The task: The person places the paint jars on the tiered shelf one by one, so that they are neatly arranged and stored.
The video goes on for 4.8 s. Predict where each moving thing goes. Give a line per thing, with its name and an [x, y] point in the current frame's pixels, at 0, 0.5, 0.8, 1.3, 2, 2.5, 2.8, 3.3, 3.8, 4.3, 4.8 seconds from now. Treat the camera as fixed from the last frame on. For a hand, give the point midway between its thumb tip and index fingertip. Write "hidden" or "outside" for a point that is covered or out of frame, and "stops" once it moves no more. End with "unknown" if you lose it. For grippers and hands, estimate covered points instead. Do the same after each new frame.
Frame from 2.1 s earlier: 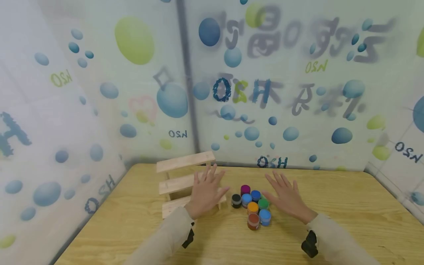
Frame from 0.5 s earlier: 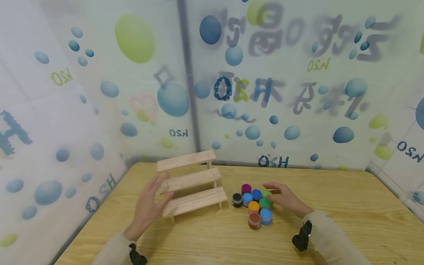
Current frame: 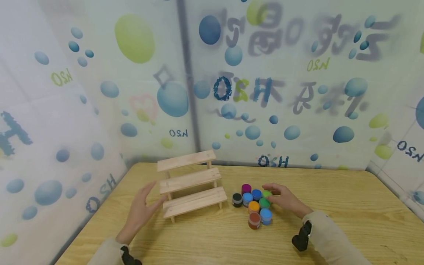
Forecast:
light green paint jar: [266, 195] [266, 195] [266, 195] [267, 195] [268, 195] [270, 196] [270, 196] [271, 196] [273, 190] [255, 181] [229, 172]
left hand: [156, 189] [158, 197] [162, 201] [164, 204] stops
right hand: [261, 192] [261, 192] [261, 192] [261, 193] [263, 193] [264, 195] [264, 196] [265, 195] [268, 187] [250, 180] [224, 171]

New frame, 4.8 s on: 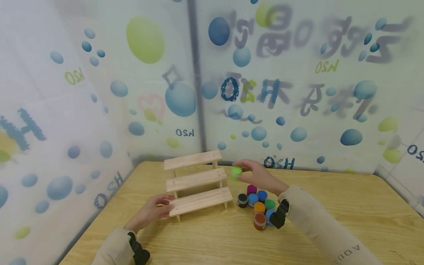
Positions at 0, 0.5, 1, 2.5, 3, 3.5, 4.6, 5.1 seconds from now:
light green paint jar: [236, 172] [209, 169] [190, 165] [181, 160] [177, 160] stops
right hand: [230, 171] [203, 166] [184, 164] [179, 159] [175, 159] [174, 160] [208, 162] [235, 176]

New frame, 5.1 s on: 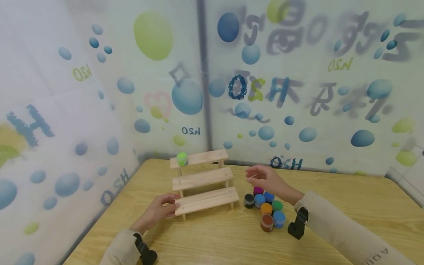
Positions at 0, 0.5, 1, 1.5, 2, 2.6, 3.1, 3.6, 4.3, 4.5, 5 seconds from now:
dark green paint jar: [278, 206] [278, 206] [278, 206] [278, 206] [277, 205] [281, 205] [282, 205] [281, 205] [283, 205] [284, 201] [273, 192]
right hand: [243, 176] [263, 186] [273, 196] [272, 202] [270, 203] [273, 202] [274, 201] [275, 203] [276, 203] [277, 198] [267, 190]

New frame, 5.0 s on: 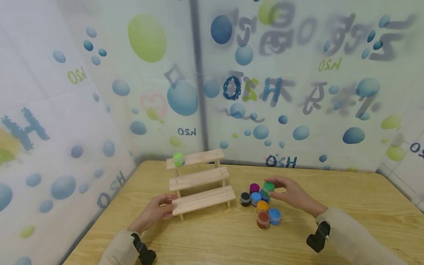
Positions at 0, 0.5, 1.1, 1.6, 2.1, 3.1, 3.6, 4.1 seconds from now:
dark green paint jar: [268, 189] [242, 187] [209, 174] [204, 157] [200, 156] stops
right hand: [262, 188] [235, 185] [203, 173] [197, 155] [194, 154] [196, 155] stops

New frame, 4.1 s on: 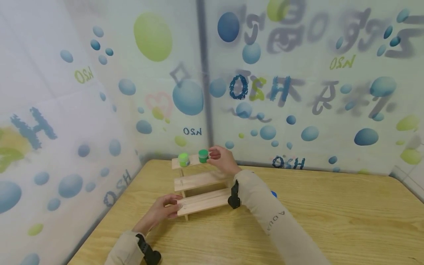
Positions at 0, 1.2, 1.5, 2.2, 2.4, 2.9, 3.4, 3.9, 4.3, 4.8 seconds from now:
light blue paint jar: [283, 219] [283, 219] [283, 219] [283, 219] [282, 220] [282, 220] [283, 219] [287, 212] [282, 204] [266, 196]
right hand: [204, 155] [257, 180] [270, 195] [273, 213] [274, 215] [274, 217] [275, 216] [279, 208] [275, 201] [259, 193]

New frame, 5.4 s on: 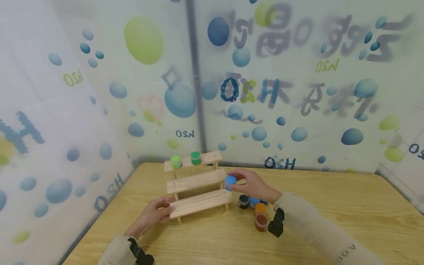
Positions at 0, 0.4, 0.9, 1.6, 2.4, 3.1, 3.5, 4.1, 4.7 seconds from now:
light blue paint jar: [231, 183] [218, 174] [213, 160] [213, 155] stops
right hand: [224, 180] [212, 171] [207, 159] [208, 152] [210, 153] [214, 153] [224, 168] [248, 196] [260, 213]

